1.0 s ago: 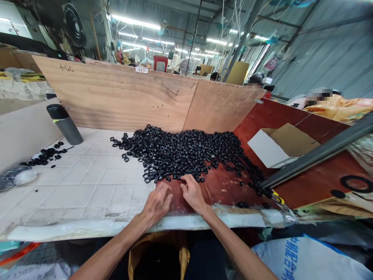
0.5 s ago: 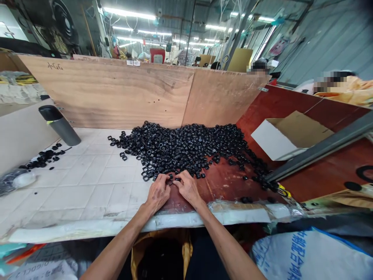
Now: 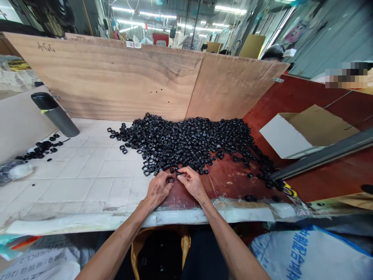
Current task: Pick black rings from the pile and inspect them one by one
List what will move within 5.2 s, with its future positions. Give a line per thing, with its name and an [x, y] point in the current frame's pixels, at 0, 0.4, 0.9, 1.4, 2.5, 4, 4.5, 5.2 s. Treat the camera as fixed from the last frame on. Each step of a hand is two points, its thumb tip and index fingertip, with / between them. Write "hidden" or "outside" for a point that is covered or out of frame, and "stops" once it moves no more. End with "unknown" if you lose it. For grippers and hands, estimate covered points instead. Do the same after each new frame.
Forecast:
black plastic ring: [178, 173] [178, 176] [178, 175] [172, 178] [175, 176] stops

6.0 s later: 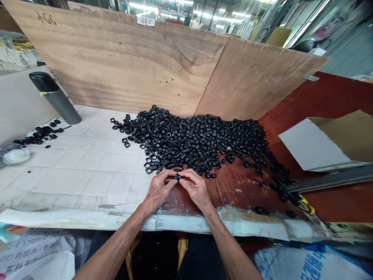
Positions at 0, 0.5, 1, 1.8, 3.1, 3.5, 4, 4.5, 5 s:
black plastic ring: [178, 177] [178, 177] [178, 178] [178, 177] [177, 178] [176, 193] [170, 230] hidden hidden
left hand: [176, 180]/[179, 176] [176, 180]/[179, 175] [178, 181]/[177, 176] [178, 181]/[177, 176] [176, 181]/[179, 178] [177, 197]/[178, 192] [165, 233]/[175, 226] [161, 194]/[160, 190] [156, 182]/[159, 175]
right hand: [181, 180]/[178, 176] [182, 179]/[178, 177] [181, 180]/[181, 174] [181, 181]/[179, 177] [180, 179]/[179, 182] [178, 199]/[176, 197] [172, 223]/[174, 230] [179, 184]/[173, 175] [176, 176]/[177, 175]

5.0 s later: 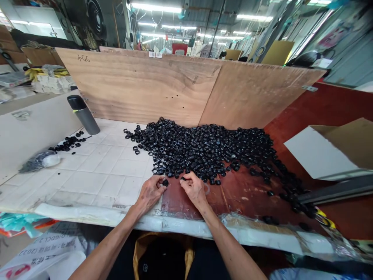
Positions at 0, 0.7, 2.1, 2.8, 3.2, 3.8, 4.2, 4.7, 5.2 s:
black plastic ring: [165, 183] [171, 185] [171, 182] [171, 183] [171, 184] [170, 183] [170, 184] [167, 227] hidden
left hand: [163, 186]/[166, 179] [173, 189]/[171, 183] [172, 186]/[171, 180] [172, 187]/[170, 181] [172, 188]/[173, 182] [170, 186]/[170, 181] [171, 187]/[172, 183] [162, 224]/[168, 216] [158, 180]/[158, 175]
right hand: [181, 181]/[183, 180] [174, 183]/[173, 179] [173, 184]/[173, 181] [174, 184]/[172, 184] [174, 181]/[174, 174] [174, 182]/[175, 193] [173, 185]/[173, 186] [171, 206]/[175, 217] [178, 180]/[176, 181]

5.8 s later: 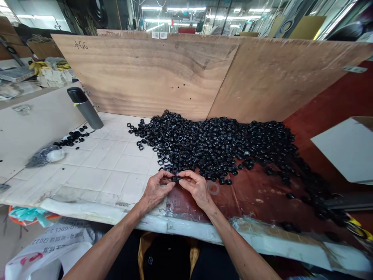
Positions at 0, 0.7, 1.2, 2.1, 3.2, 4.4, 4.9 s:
black plastic ring: [175, 179] [176, 181] [175, 180] [175, 189] hidden hidden hidden
left hand: [173, 183]/[173, 178] [172, 185]/[176, 179] [174, 185]/[176, 179] [170, 195]/[177, 190] [174, 187]/[176, 179] [178, 186]/[181, 177] [178, 179]/[179, 177]
right hand: [180, 181]/[179, 176] [178, 183]/[176, 180] [179, 181]/[177, 179] [177, 191]/[178, 192] [185, 181]/[179, 176] stops

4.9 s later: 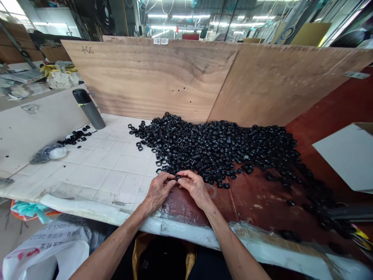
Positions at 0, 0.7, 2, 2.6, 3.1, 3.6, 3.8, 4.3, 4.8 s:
black plastic ring: [177, 179] [176, 181] [172, 184] [164, 221] hidden hidden hidden hidden hidden
bunch of black rings: hidden hidden hidden hidden hidden hidden [179, 164] [184, 161] [179, 182]
left hand: [174, 181]/[175, 179] [176, 184]/[178, 178] [173, 190]/[175, 184] [163, 227]/[166, 220] [155, 273]/[169, 268] [156, 262]/[165, 255] [141, 168]/[137, 161] [167, 151]/[165, 143] [173, 172]/[170, 164]
right hand: [179, 180]/[178, 176] [179, 176]/[177, 184] [178, 183]/[175, 184] [164, 227]/[166, 222] [168, 256]/[171, 258] [166, 265]/[168, 264] [184, 254]/[182, 249] [205, 172]/[213, 164] [188, 178]/[194, 168]

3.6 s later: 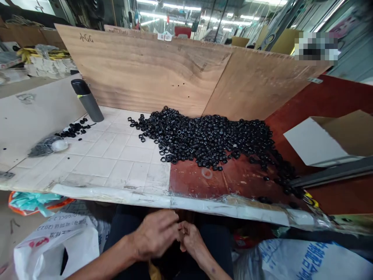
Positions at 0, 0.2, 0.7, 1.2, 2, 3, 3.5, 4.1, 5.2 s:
bunch of black rings: hidden [183, 152] [185, 150] [182, 167] [181, 164] stops
left hand: [171, 226]/[179, 220] [150, 156]/[145, 150] [170, 142]/[166, 135] [177, 159]/[173, 152] [182, 186]/[182, 179] [179, 185]/[180, 181] [181, 182]/[178, 177] [182, 184]/[179, 178] [182, 184]/[181, 179]
right hand: [176, 232]/[177, 231] [193, 218]/[190, 215] [204, 158]/[210, 151] [190, 163]/[194, 155] [197, 187]/[193, 184] [192, 187]/[189, 182] [187, 180]/[185, 177] [185, 182]/[183, 179] [187, 181]/[182, 181]

